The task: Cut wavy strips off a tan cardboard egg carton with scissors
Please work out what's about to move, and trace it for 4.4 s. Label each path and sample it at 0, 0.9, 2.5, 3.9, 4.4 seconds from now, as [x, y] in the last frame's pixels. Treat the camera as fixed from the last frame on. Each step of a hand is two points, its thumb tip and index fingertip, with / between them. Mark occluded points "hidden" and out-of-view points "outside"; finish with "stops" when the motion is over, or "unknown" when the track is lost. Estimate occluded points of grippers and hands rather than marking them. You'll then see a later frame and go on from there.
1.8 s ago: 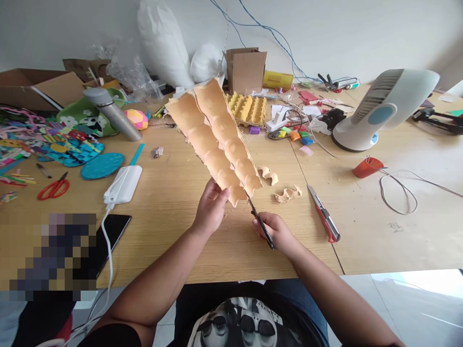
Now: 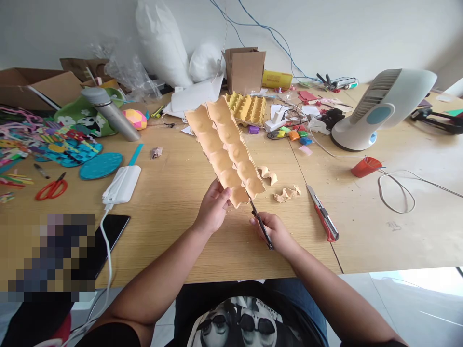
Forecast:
tan cardboard egg carton section: [226, 152] [202, 142] [258, 175] [253, 173] [253, 172]
black-handled scissors: [259, 221] [262, 219] [268, 223] stops
left hand: [229, 187]/[231, 175] [215, 178]/[216, 163] unknown
right hand: [247, 221]/[261, 229] [252, 220]/[262, 228] [256, 209]/[243, 196] [252, 214]/[250, 208] [252, 210]/[257, 208]

